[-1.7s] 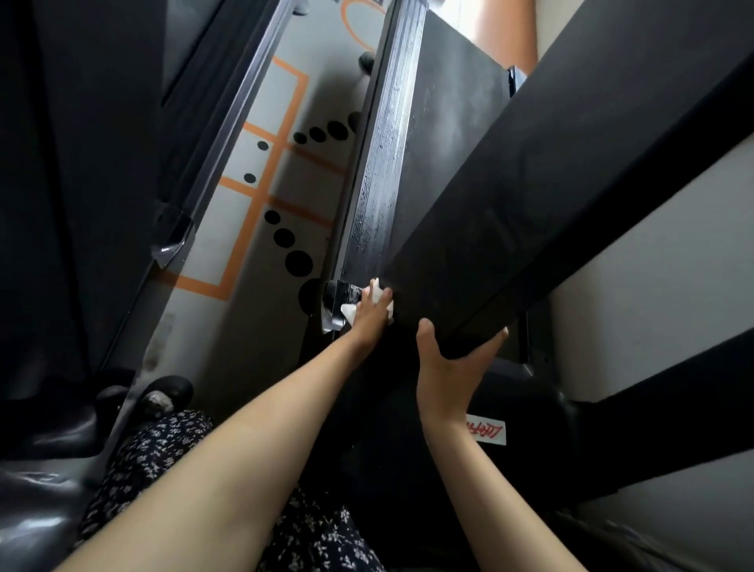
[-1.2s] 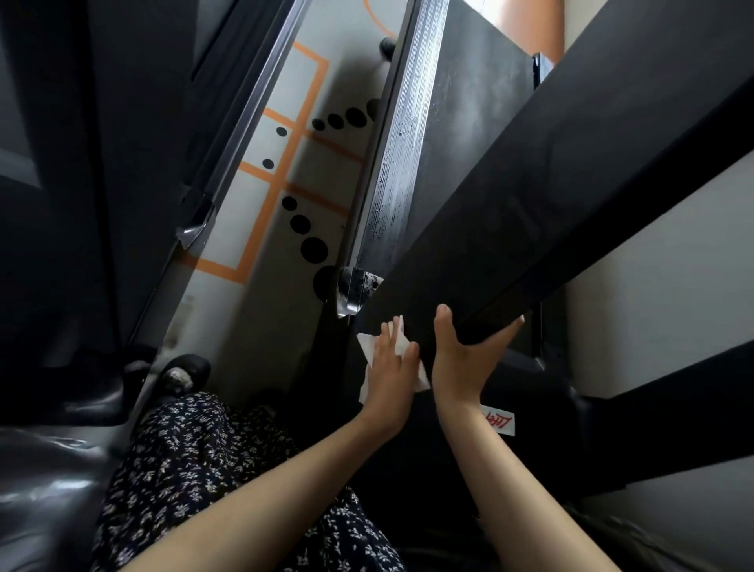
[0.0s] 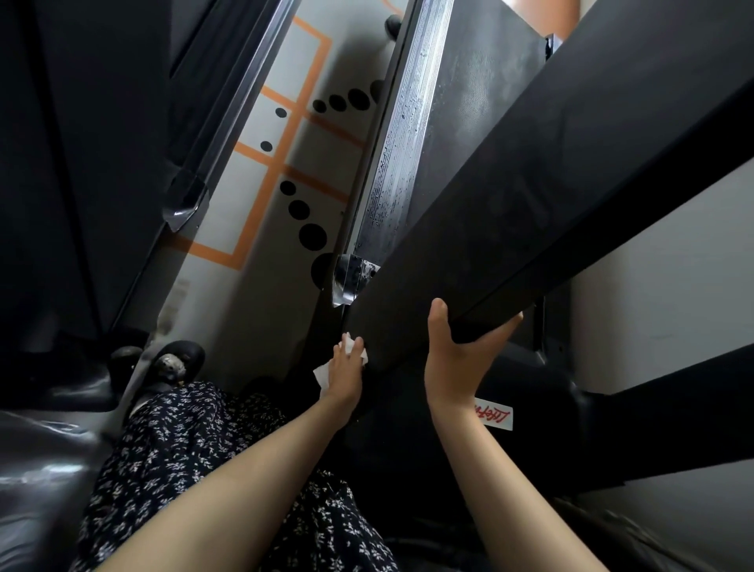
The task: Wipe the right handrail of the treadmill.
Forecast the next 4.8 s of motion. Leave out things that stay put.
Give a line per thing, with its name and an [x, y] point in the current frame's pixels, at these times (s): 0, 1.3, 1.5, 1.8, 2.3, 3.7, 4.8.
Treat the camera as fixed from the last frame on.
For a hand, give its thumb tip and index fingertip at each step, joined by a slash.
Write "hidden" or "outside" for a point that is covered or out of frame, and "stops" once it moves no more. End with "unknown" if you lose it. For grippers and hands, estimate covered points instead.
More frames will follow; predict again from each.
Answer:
white cleaning wipe: [342, 360] [430, 294] [468, 257] [525, 212] [693, 96] hidden hidden
left hand: [361, 347]/[352, 336] [480, 295]/[454, 260] [516, 275]/[498, 215] [585, 231]/[567, 159] outside unknown
right hand: [436, 302]/[494, 285] [486, 310]/[493, 284] [511, 302]/[517, 277] [556, 274]/[537, 253] [727, 154]/[738, 153] unknown

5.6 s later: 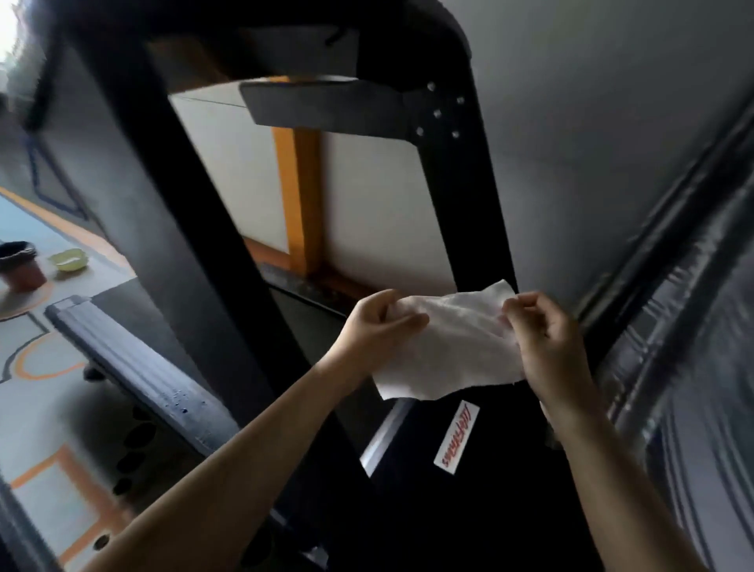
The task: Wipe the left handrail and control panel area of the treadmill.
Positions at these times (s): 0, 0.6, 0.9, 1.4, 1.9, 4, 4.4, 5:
white cleaning wipe: [450, 344] [521, 433] [572, 457] outside outside outside outside outside
left hand: [431, 317]/[405, 323] [511, 376]/[495, 380] [577, 387]/[556, 391] outside outside outside outside outside
right hand: [505, 300]/[501, 316] [610, 455]/[590, 464] [679, 508]/[652, 509] unknown

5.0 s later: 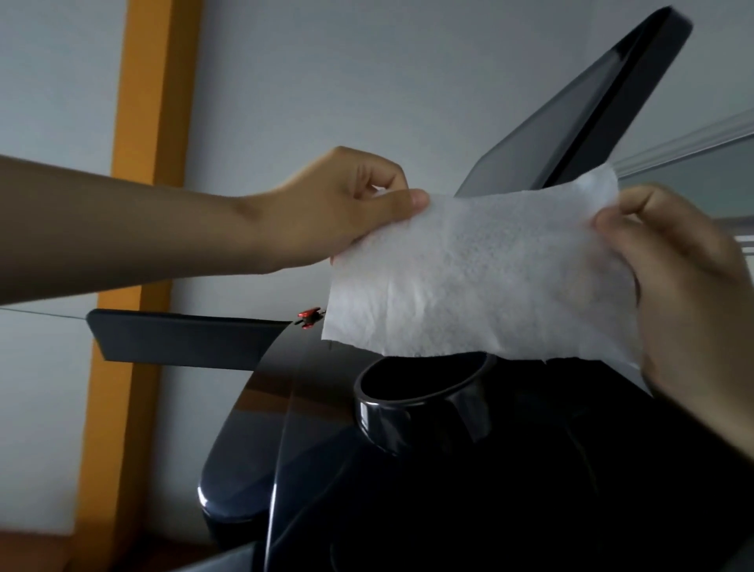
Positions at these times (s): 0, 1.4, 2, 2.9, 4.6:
white cleaning wipe: [485, 274] [112, 343] [70, 473] outside outside
left hand: [428, 189]/[394, 229] [158, 242]/[140, 273] [143, 356]/[121, 375] outside/[131, 519] outside
right hand: [590, 209]/[574, 235] [92, 289]/[132, 305] [50, 380]/[86, 448] outside outside

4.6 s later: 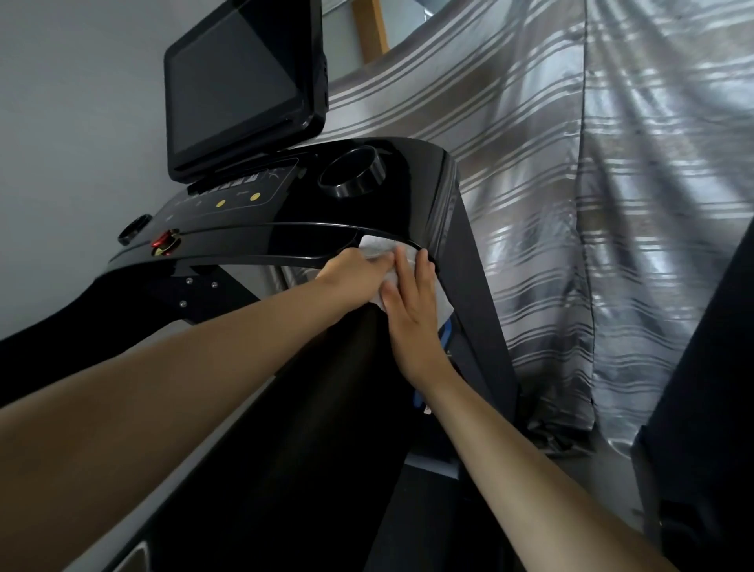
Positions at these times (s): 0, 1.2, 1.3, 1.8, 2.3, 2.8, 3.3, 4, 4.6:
white cleaning wipe: [401, 274] [393, 279] [394, 276] [389, 283] [401, 284] [430, 292] [431, 312] [421, 332] [434, 298]
left hand: [391, 251]/[373, 273] [364, 251]/[353, 262] [366, 261]/[350, 252] [376, 256]/[358, 249] [354, 239]/[366, 244] [398, 274]/[356, 278] [408, 288]/[366, 277] [404, 284]/[364, 273] [404, 281]/[369, 279]
right hand: [381, 286]/[392, 248] [370, 271]/[399, 237] [383, 271]/[404, 240] [411, 292]/[425, 264] [376, 273]/[410, 243] [401, 278]/[424, 267] [407, 297]/[433, 269] [390, 327]/[427, 303] [408, 285]/[436, 262]

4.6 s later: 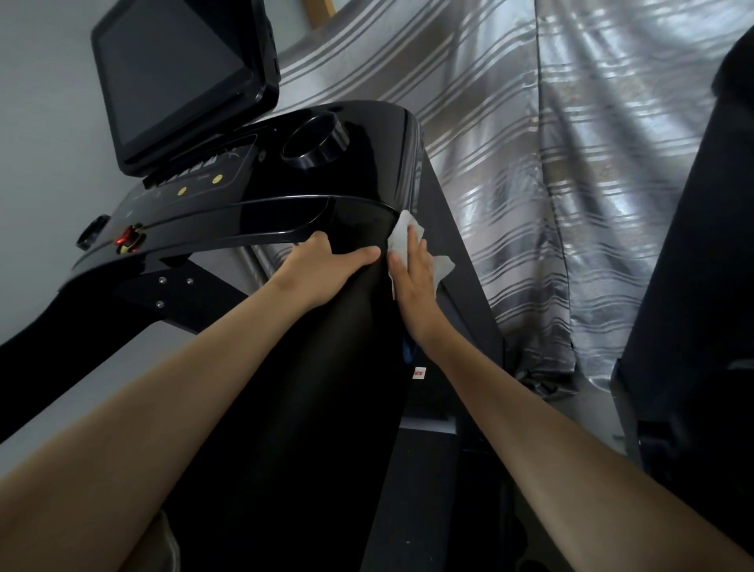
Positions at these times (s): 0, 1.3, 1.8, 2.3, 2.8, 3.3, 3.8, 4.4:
white cleaning wipe: [412, 257] [366, 242] [355, 254] [353, 265] [368, 304] [393, 320] [397, 331] [394, 346]
left hand: [381, 242]/[346, 247] [313, 259]/[314, 288] [303, 261]/[307, 286] [317, 266]/[321, 289] [323, 262]/[337, 305] [355, 303]/[339, 324] [364, 326]/[349, 310] [362, 326]/[341, 307]

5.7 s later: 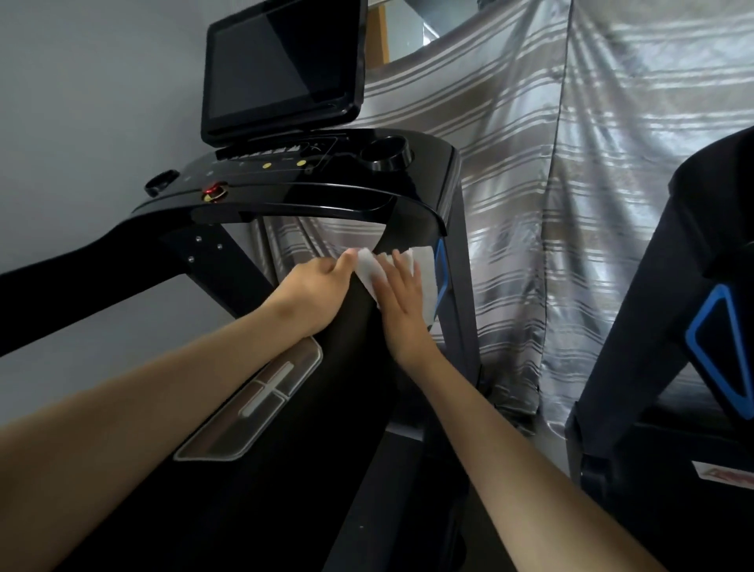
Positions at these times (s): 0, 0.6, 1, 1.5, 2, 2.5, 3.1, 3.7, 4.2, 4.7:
white cleaning wipe: [398, 277] [390, 265] [389, 271] [375, 283] [363, 285] [376, 279] [381, 321] [385, 320] [392, 325] [383, 358]
left hand: [354, 244]/[354, 267] [341, 268]/[345, 292] [346, 265]/[348, 290] [345, 288]/[335, 312] [339, 287]/[331, 312] [341, 287]/[329, 313] [357, 296]/[347, 330] [353, 299]/[344, 328] [347, 296]/[332, 317] [346, 297]/[335, 321]
right hand: [375, 275]/[372, 255] [358, 259]/[345, 249] [349, 260]/[336, 258] [344, 272]/[340, 267] [346, 274]/[342, 272] [355, 265]/[346, 260] [370, 297]/[398, 272] [379, 310]/[406, 292] [381, 317]/[392, 313] [376, 345]/[416, 330]

